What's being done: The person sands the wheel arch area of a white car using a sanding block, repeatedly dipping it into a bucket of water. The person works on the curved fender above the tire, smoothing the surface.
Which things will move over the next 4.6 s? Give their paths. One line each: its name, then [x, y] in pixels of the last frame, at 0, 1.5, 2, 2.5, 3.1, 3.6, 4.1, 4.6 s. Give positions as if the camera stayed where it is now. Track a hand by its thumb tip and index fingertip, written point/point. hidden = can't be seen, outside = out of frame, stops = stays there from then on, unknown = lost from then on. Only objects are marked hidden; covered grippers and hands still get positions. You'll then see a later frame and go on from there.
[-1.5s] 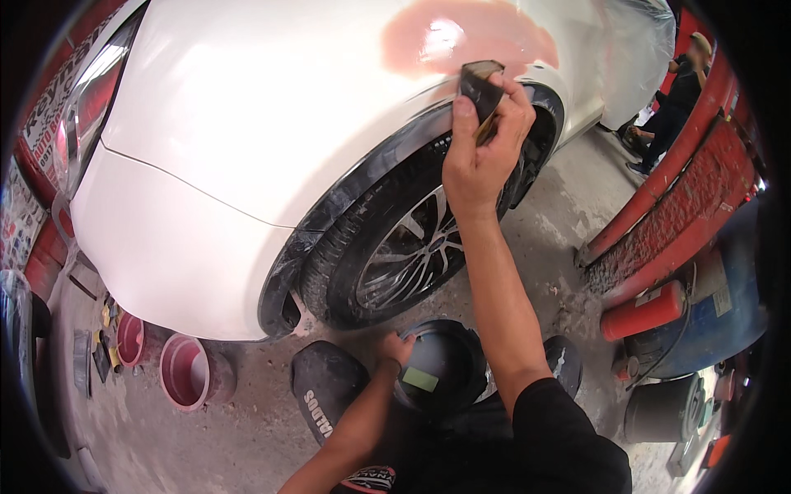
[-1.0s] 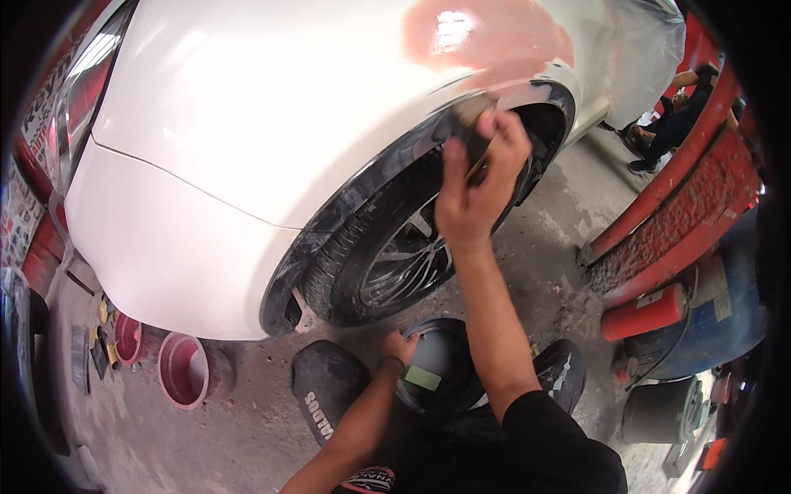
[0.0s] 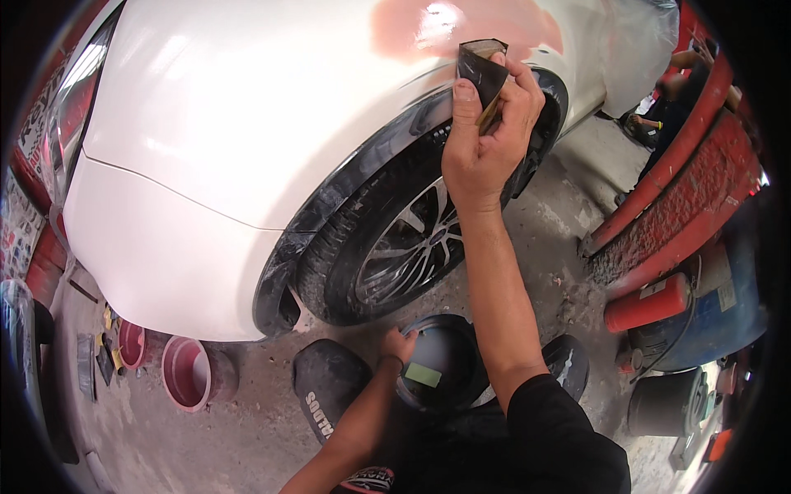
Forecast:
wooden sanding block wrapped in black sandpaper: [483, 77] [515, 101] [445, 137] [385, 164] [535, 94] [444, 122] [406, 138] [522, 98]
right hand: [445, 100]/[476, 73] [487, 109]/[501, 102] [419, 145]/[449, 124] [397, 157]/[427, 126] [506, 92]/[519, 97] [432, 134]/[456, 113] [406, 140]/[434, 109] [500, 99]/[515, 99]

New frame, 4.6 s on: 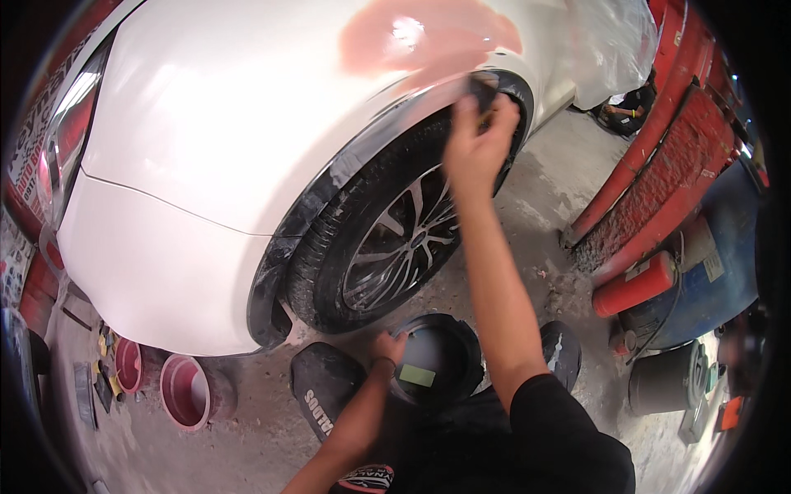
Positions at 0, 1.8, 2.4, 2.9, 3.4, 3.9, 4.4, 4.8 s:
wooden sanding block wrapped in black sandpaper: [480, 99] [500, 263] [462, 260] [427, 278] [435, 272] [413, 316] [430, 325] [443, 333]
left hand: [406, 333]/[387, 334] [415, 362]/[407, 364] [408, 166]/[438, 110] [491, 111]/[514, 81] [455, 138]/[478, 83] [355, 221]/[376, 145] [413, 364]/[411, 361] [393, 322]/[397, 318]
right hand: [459, 103]/[474, 101] [495, 268]/[499, 259] [458, 268]/[466, 256] [424, 291]/[431, 271] [434, 281]/[440, 261] [414, 330]/[416, 313] [423, 355]/[426, 353] [432, 318]/[430, 327]

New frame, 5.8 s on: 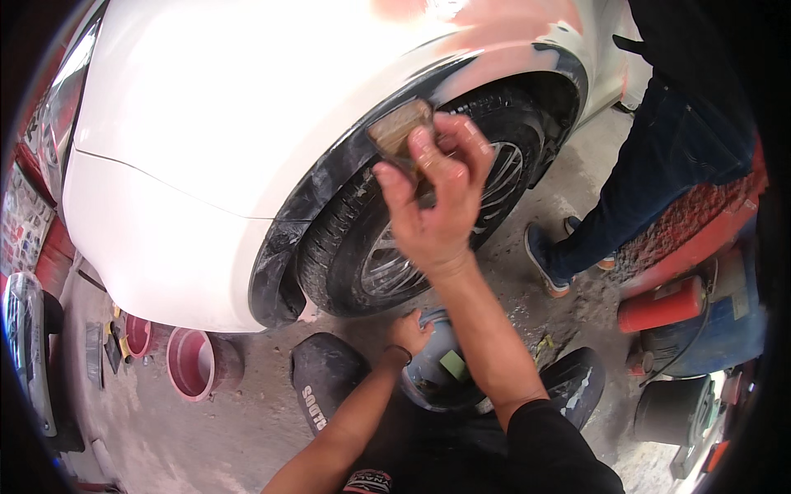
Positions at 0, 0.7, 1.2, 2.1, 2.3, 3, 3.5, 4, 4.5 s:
wooden sanding block wrapped in black sandpaper: [407, 142] [445, 120] [486, 72] [418, 129] [553, 78] [423, 127] [486, 89] [563, 73] [544, 182]
right hand: [387, 162]/[415, 137] [419, 142]/[453, 115] [436, 92]/[478, 61] [397, 159]/[426, 119] [533, 72]/[548, 77] [420, 144]/[441, 117] [464, 103]/[491, 78] [533, 73]/[558, 61] [457, 361]/[463, 354]

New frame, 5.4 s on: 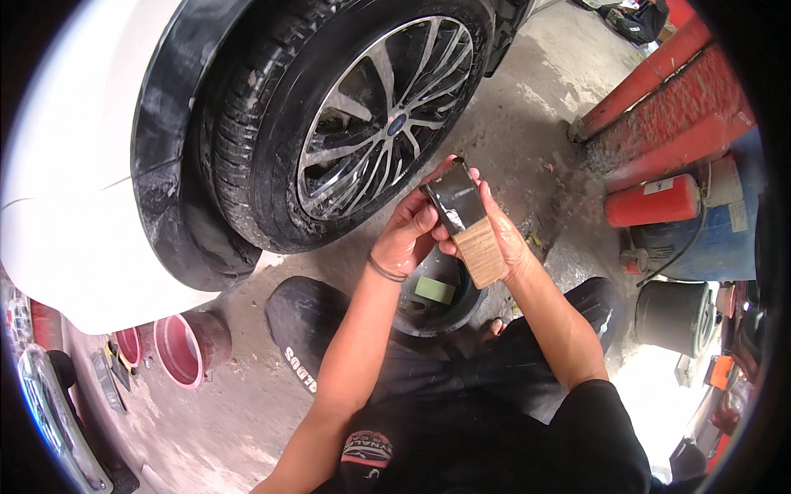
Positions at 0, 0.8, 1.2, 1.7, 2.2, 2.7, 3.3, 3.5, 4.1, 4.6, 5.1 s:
wooden sanding block wrapped in black sandpaper: [466, 220] [494, 137] hidden hidden hidden hidden hidden hidden hidden hidden hidden
left hand: [433, 209]/[449, 162] [487, 101]/[461, 62] unknown
right hand: [488, 178]/[445, 183] [484, 164]/[458, 187] [437, 188]/[433, 191] [431, 189]/[431, 187] [437, 188]/[438, 187] [440, 178]/[439, 177] [441, 176]/[441, 176] [435, 178]/[433, 177] [441, 179]/[440, 175] [450, 169]/[448, 166] [441, 171]/[441, 168]

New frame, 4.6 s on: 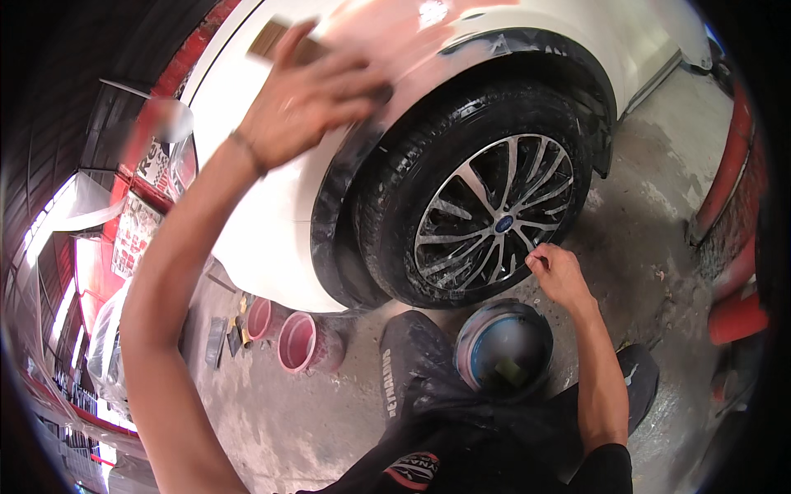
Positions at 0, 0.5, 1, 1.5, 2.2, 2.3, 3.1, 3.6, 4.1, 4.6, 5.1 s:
wooden sanding block wrapped in black sandpaper: [311, 56] [277, 112] [308, 59] [449, 38] [318, 46] [373, 15] [361, 18] [457, 22] [428, 3] [347, 23] [433, 34]
left hand: [351, 102]/[364, 109] [321, 155]/[332, 156] [334, 103]/[365, 109] [426, 41]/[432, 48] [352, 93]/[376, 97] [388, 49]/[415, 56] [407, 53]/[428, 49] [443, 45]/[449, 45] [453, 38]/[458, 37] [395, 65]/[409, 67] [417, 52]/[430, 54]

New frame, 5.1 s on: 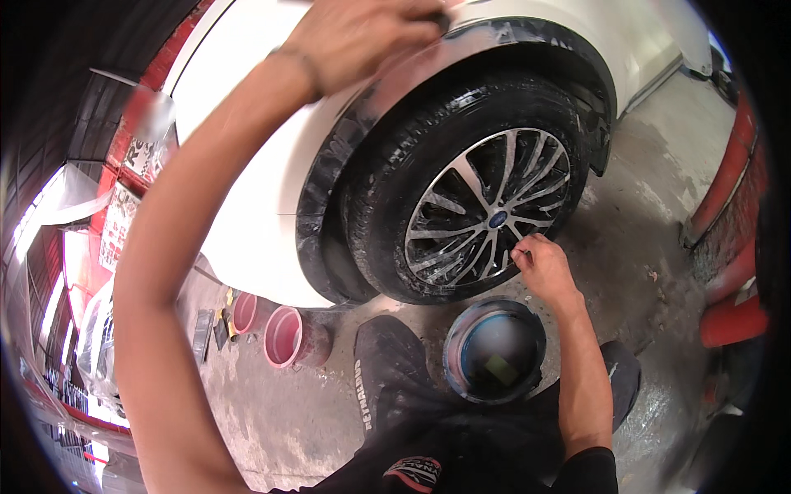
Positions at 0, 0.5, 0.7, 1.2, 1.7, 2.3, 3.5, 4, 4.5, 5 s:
wooden sanding block wrapped in black sandpaper: [426, 21] [393, 276] [473, 300] [476, 290] [486, 287] [472, 295] [519, 288] [528, 344] [524, 330] [518, 311]
left hand: [409, 39]/[423, 42] [434, 297]/[446, 289] [477, 319]/[480, 304] [487, 293]/[487, 284] [487, 288]/[487, 280] [478, 294]/[479, 286] [522, 288]/[520, 275] [529, 347]/[530, 345] [511, 337]/[512, 335] [510, 295]/[515, 293]
right hand: [517, 255]/[520, 253] [486, 337]/[492, 334] [499, 356]/[503, 352] [454, 195]/[460, 221] [398, 50]/[410, 7] outside [517, 364]/[515, 356] [537, 351]/[538, 344] [539, 341]/[545, 331] [529, 323]/[515, 338]

